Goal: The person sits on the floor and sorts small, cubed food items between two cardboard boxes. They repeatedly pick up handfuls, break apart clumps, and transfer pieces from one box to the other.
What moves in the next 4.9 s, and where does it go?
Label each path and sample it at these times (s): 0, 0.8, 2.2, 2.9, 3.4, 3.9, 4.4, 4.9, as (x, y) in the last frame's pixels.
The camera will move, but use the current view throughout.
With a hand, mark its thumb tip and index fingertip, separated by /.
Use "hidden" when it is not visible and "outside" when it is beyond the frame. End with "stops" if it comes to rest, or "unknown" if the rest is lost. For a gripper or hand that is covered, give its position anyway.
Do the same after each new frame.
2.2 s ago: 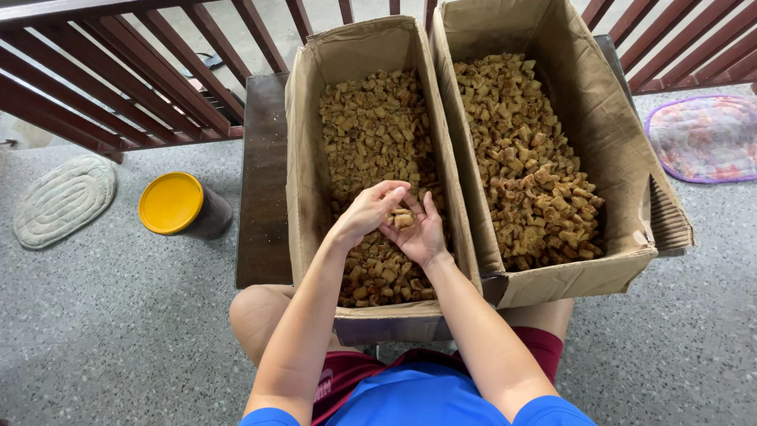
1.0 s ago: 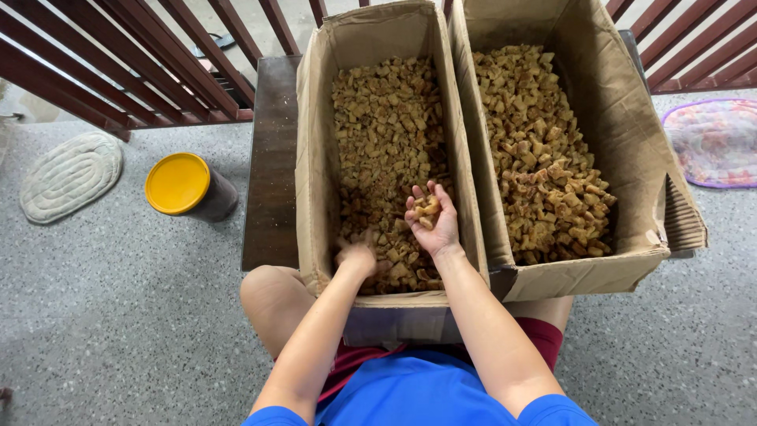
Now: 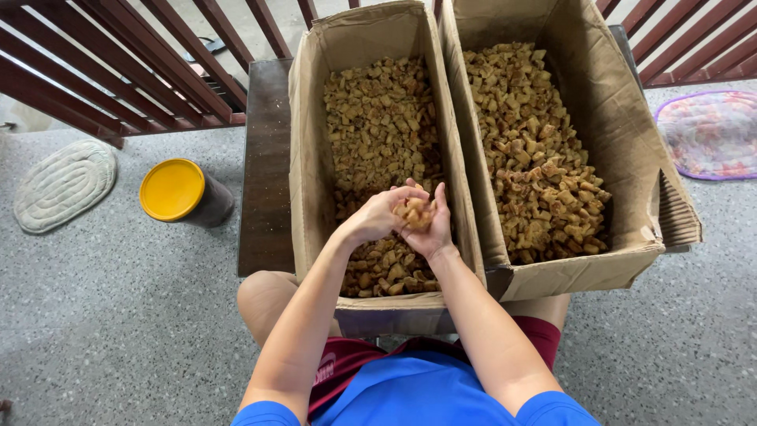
handful of golden food cubes: (415, 213) (435, 206) (419, 208) stops
left hand: (403, 224)/(425, 197) (377, 220)/(387, 202) (404, 184)/(408, 157) (389, 280)/(391, 250) (389, 173)/(402, 177) (422, 180)/(416, 179) (375, 186)/(383, 166) (380, 179)/(388, 172)
right hand: (443, 186)/(408, 182) (454, 187)/(441, 181) (439, 185)/(414, 175) (440, 187)/(420, 179) (438, 187)/(415, 177) (431, 185)/(407, 177) (436, 187)/(416, 178) (437, 186)/(414, 179)

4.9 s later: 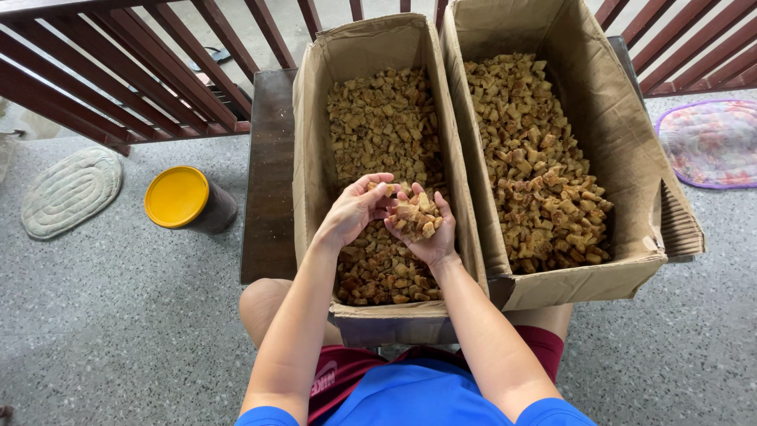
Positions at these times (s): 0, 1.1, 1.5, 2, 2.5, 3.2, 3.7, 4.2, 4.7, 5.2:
handful of golden food cubes: (416, 214) (443, 184) (526, 139) hidden hidden hidden hidden hidden hidden hidden
narrow cardboard box with purple flap: (383, 175) (383, 175) (383, 175) (383, 175) (383, 175) (383, 175) (394, 204) stops
pile of small golden food cubes: (383, 166) (383, 166) (383, 166) (383, 166) (383, 166) (385, 170) (394, 205) (391, 194) (394, 194) (400, 253)
left hand: (382, 184)/(391, 177) (446, 180)/(440, 169) (549, 115)/(525, 116) (433, 126)/(436, 122) (345, 119)/(340, 110) (394, 138)/(377, 123) (388, 226)/(385, 199) (364, 119)/(354, 116) (386, 144)/(370, 130) (397, 212)/(387, 189)
right hand: (438, 192)/(416, 185) (469, 173)/(449, 163) (547, 129)/(513, 130) (541, 94)/(552, 94) (413, 102)/(413, 82) (393, 137)/(399, 114) (394, 215)/(399, 199) (409, 121)/(419, 106) (389, 136)/(405, 115) (400, 206)/(411, 195)

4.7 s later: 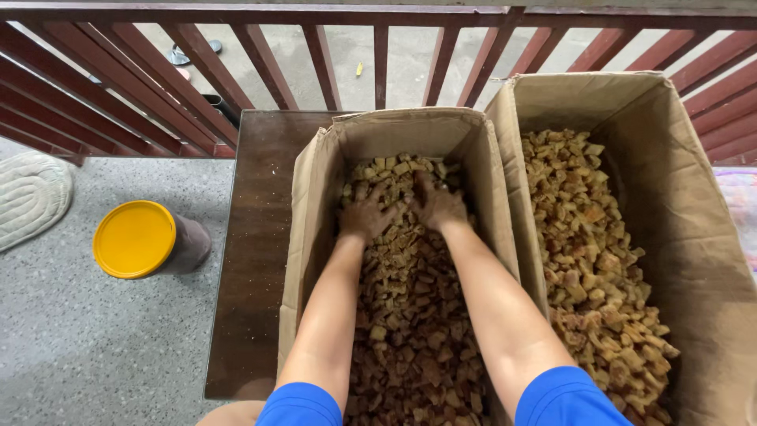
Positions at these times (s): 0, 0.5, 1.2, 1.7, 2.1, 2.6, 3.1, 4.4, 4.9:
pile of small golden food cubes: (407, 290) (406, 358) (406, 347) (399, 306) (403, 315) (400, 339) (401, 327) (403, 348) (409, 371)
left hand: (400, 209)/(381, 183) (407, 305)/(396, 264) (379, 188)/(366, 171) (392, 175)/(384, 189) (398, 193)/(396, 177) (382, 242)/(365, 242) (368, 186)/(365, 193) (407, 336)/(391, 294) (397, 362)/(384, 328)
right hand: (406, 200)/(427, 172) (410, 290)/(422, 272) (433, 194)/(447, 169) (425, 194)/(421, 184) (407, 194)/(407, 176) (420, 244)/(412, 240) (422, 185)/(420, 184) (415, 321)/(423, 294) (445, 364)/(452, 336)

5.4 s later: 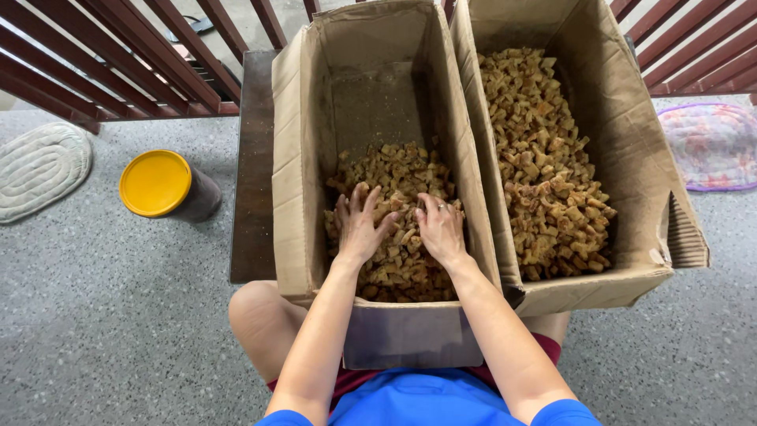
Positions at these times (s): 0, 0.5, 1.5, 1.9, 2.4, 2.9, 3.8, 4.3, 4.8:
handful of golden food cubes: hidden (419, 233) (411, 229) (439, 233) (421, 231) (414, 240) (425, 226) (428, 226) (434, 223)
left hand: (393, 216)/(375, 190) (370, 231)/(366, 211) (387, 206)/(398, 211) (394, 215)/(389, 195) (389, 215)/(391, 193) (392, 220)/(391, 199) (401, 191)/(407, 188) (371, 189)/(376, 184) (393, 241)/(385, 227)
right hand: (419, 212)/(422, 195) (420, 235)/(419, 216) (436, 201)/(411, 205) (458, 198)/(447, 211) (425, 204)/(409, 201) (408, 218)/(398, 214) (426, 208)/(428, 206) (433, 202)/(428, 203) (448, 198)/(440, 204)

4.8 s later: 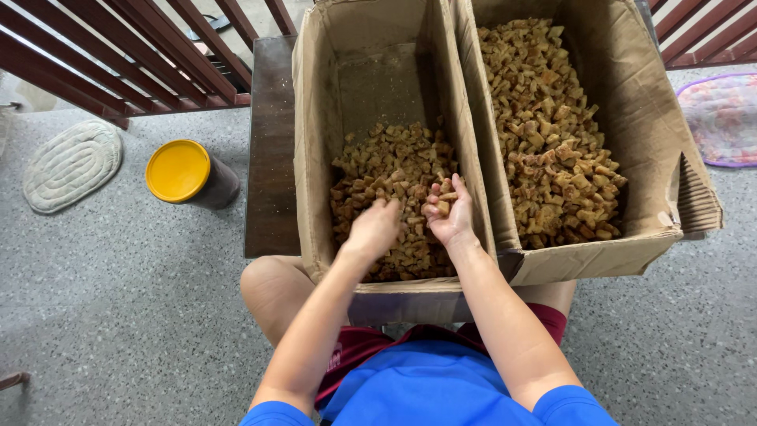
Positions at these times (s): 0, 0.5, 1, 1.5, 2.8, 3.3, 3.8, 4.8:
handful of golden food cubes: (442, 200) (436, 203) (416, 214) (420, 203) (440, 205) (430, 200) stops
left hand: (400, 217)/(392, 204) (382, 202)/(390, 197) (392, 201)/(400, 197) (397, 203)/(399, 185) (378, 200)/(379, 183) (395, 179)/(394, 162) (381, 193)/(382, 186) (389, 201)/(387, 173)
right hand: (456, 175)/(448, 181) (439, 178)/(434, 172) (410, 192)/(404, 197) (424, 180)/(412, 183) (453, 179)/(440, 182) (444, 171)/(429, 174) (453, 170)/(437, 171) (448, 177)/(438, 174)

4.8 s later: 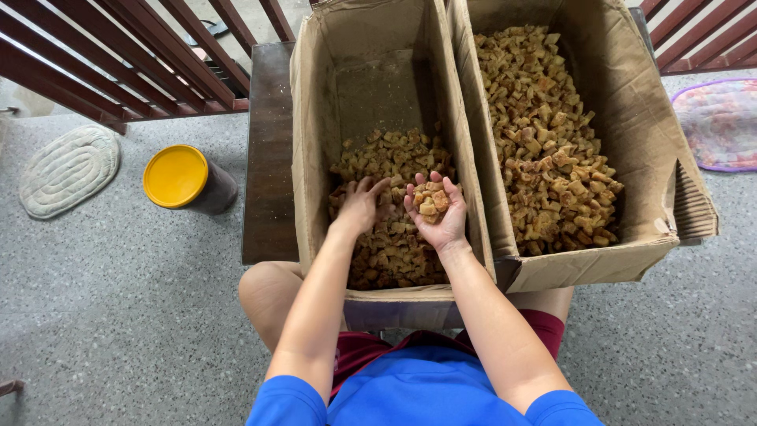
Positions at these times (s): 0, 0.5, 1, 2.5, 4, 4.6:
left hand: (386, 204)/(384, 177) (384, 185)/(393, 182) (404, 177)/(418, 162) (397, 243)/(391, 210) (394, 184)/(406, 177) (397, 178)/(405, 171)
right hand: (445, 180)/(435, 178) (441, 185)/(421, 170) (446, 180)/(420, 170) (455, 182)/(442, 171) (448, 177)/(425, 168) (448, 176)/(422, 168)

